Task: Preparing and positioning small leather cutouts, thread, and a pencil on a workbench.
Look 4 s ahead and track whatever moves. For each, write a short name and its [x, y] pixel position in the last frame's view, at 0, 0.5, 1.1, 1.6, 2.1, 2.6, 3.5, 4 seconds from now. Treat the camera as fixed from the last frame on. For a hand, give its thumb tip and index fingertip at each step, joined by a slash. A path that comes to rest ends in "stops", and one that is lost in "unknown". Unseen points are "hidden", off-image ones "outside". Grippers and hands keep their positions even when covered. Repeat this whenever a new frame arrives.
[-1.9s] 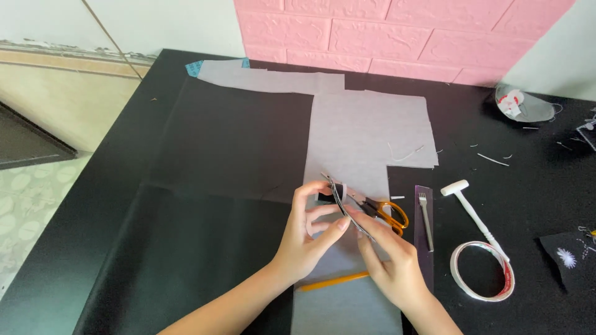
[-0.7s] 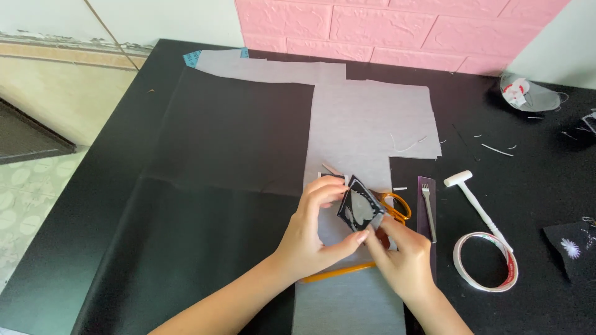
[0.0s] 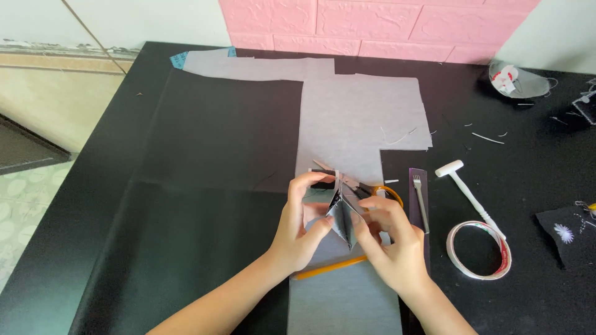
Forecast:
black leather card holder with gray hearts: [343, 214] [355, 201] [358, 211] [365, 202] [366, 208] [364, 203] [362, 203] [363, 210]
left hand: [331, 217]/[327, 178] [340, 210]/[323, 162] [355, 222]/[341, 172] [348, 214]/[344, 191] [350, 219]/[352, 196] [333, 211]/[346, 197] [337, 216]/[346, 194] [333, 215]/[339, 206]
right hand: [356, 221]/[364, 206] [371, 209]/[383, 202] [367, 202]/[361, 206] [369, 209]/[377, 202] [373, 211]/[366, 221] [373, 210]/[362, 219] [371, 211]/[362, 221] [368, 208]/[371, 193]

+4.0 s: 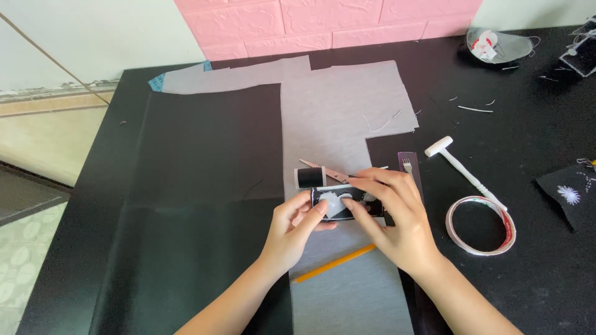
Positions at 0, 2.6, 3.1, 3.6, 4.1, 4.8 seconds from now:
black leather card holder with gray hearts: [346, 203] [350, 171] [364, 156] [380, 154] stops
orange pencil: [342, 260] [342, 260] [342, 260] [342, 260] [337, 240] [320, 200]
turquoise pencil sharpener: hidden hidden hidden hidden [242, 167] [244, 187]
right hand: [351, 200]/[349, 184] [369, 181]/[368, 169] [387, 164]/[386, 151] [368, 194]/[368, 166] [345, 250]/[338, 239] [333, 215]/[330, 207]

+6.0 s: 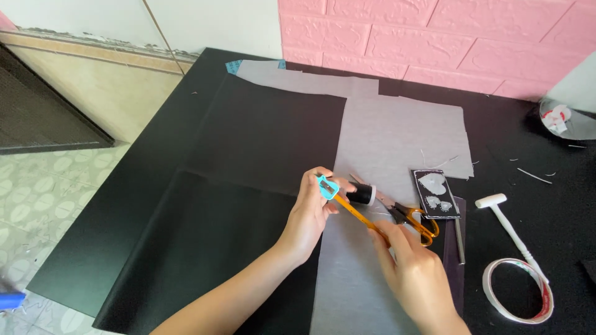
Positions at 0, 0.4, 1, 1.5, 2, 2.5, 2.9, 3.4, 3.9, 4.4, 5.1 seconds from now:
orange pencil: [365, 221] [369, 223] [413, 237] [379, 230] [374, 222] [364, 229] [358, 234] [345, 241] [348, 231] [341, 236] [334, 241]
turquoise pencil sharpener: [327, 187] [338, 174] [441, 172] [355, 173] [337, 181] [320, 193] [323, 195] [322, 195] [303, 186] [300, 191] [305, 195]
left hand: [311, 177]/[331, 180] [295, 189]/[353, 165] [380, 266]/[355, 264] [298, 158]/[345, 143] [317, 171]/[341, 170] [300, 175]/[323, 185] [310, 178]/[325, 191] [312, 175]/[326, 192] [276, 170]/[305, 180] [283, 164]/[308, 192] [287, 167]/[315, 203]
right hand: [373, 240]/[377, 228] [378, 238]/[367, 230] [405, 258]/[385, 260] [385, 237]/[367, 240] [380, 236]/[376, 225] [369, 242]/[373, 228] [361, 251]/[364, 243] [353, 248]/[344, 255] [353, 250]/[349, 237] [350, 257]/[351, 241] [345, 264]/[346, 269]

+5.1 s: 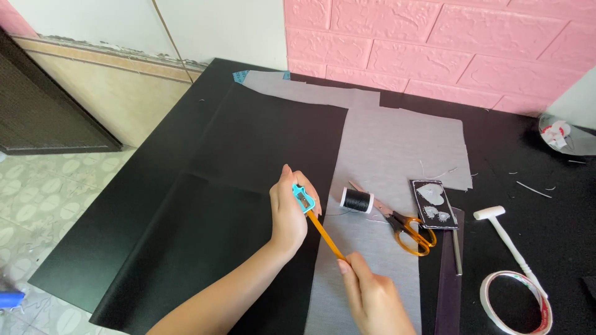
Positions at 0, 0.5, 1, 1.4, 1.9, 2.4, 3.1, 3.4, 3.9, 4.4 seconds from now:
orange pencil: [332, 247] [332, 252] [346, 244] [336, 255] [342, 244] [349, 235] [346, 246] [340, 250] [333, 259] [339, 258]
turquoise pencil sharpener: [304, 198] [299, 199] [309, 203] [310, 209] [309, 200] [306, 197] [313, 207] [312, 209] [309, 210] [312, 205]
left hand: [287, 170]/[313, 206] [284, 168]/[311, 204] [290, 177]/[320, 208] [299, 179]/[320, 215] [294, 176]/[318, 206] [290, 166]/[320, 194] [299, 182]/[321, 215] [296, 178]/[322, 216] [299, 178]/[323, 218] [303, 172]/[319, 213]
right hand: [342, 269]/[343, 275] [341, 256]/[347, 286] [352, 263]/[359, 255] [345, 262]/[347, 291] [348, 259]/[345, 246] [360, 254]/[362, 243] [351, 263]/[363, 269] [349, 265]/[360, 285] [343, 264]/[349, 294] [344, 256]/[328, 278]

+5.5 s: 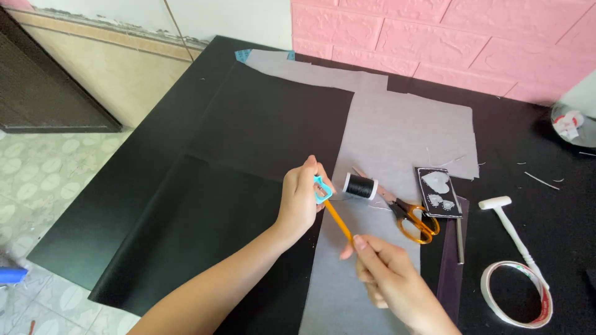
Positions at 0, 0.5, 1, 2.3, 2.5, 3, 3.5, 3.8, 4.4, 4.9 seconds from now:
orange pencil: [348, 235] [342, 210] [324, 193] [249, 197] [250, 195] [250, 193] [238, 189] [230, 186] [262, 195] [315, 199]
turquoise pencil sharpener: [321, 190] [291, 161] [277, 146] [202, 147] [204, 148] [205, 148] [193, 143] [186, 141] [218, 157] [269, 160]
left hand: [313, 157]/[327, 195] [278, 136]/[298, 165] [269, 124]/[276, 145] [196, 123]/[208, 147] [198, 125]/[212, 145] [198, 124]/[212, 144] [191, 119]/[198, 142] [181, 117]/[189, 138] [210, 136]/[219, 156] [257, 137]/[269, 158]
right hand: [360, 241]/[342, 258] [384, 251]/[380, 211] [292, 284]/[309, 229] [220, 325]/[227, 280] outside/[223, 284] outside/[161, 320] [195, 310]/[191, 284] outside/[154, 310] [323, 282]/[311, 274] [360, 217]/[351, 201]

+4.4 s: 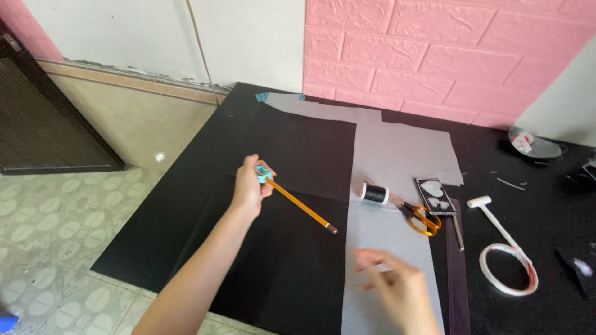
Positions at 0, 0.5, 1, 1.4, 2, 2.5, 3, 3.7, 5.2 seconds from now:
orange pencil: [300, 204] [343, 205] [348, 208] [346, 217] [343, 222] [339, 226] [349, 212] [346, 225] [343, 229]
turquoise pencil sharpener: [264, 174] [303, 176] [312, 179] [316, 183] [317, 185] [316, 185] [315, 181] [318, 186] [322, 189]
left hand: [256, 158]/[266, 173] [292, 158]/[304, 174] [296, 158]/[317, 183] [301, 165]/[323, 185] [307, 168]/[326, 188] [310, 172]/[325, 189] [299, 162]/[323, 182] [306, 170]/[327, 189] [316, 170]/[328, 194]
right hand: [362, 266]/[350, 262] [387, 209]/[377, 200] [361, 220]/[354, 199] [354, 230]/[355, 219] [352, 230]/[336, 235] [350, 231]/[331, 239] [358, 226]/[356, 208] [351, 235]/[343, 240] [348, 234]/[343, 249]

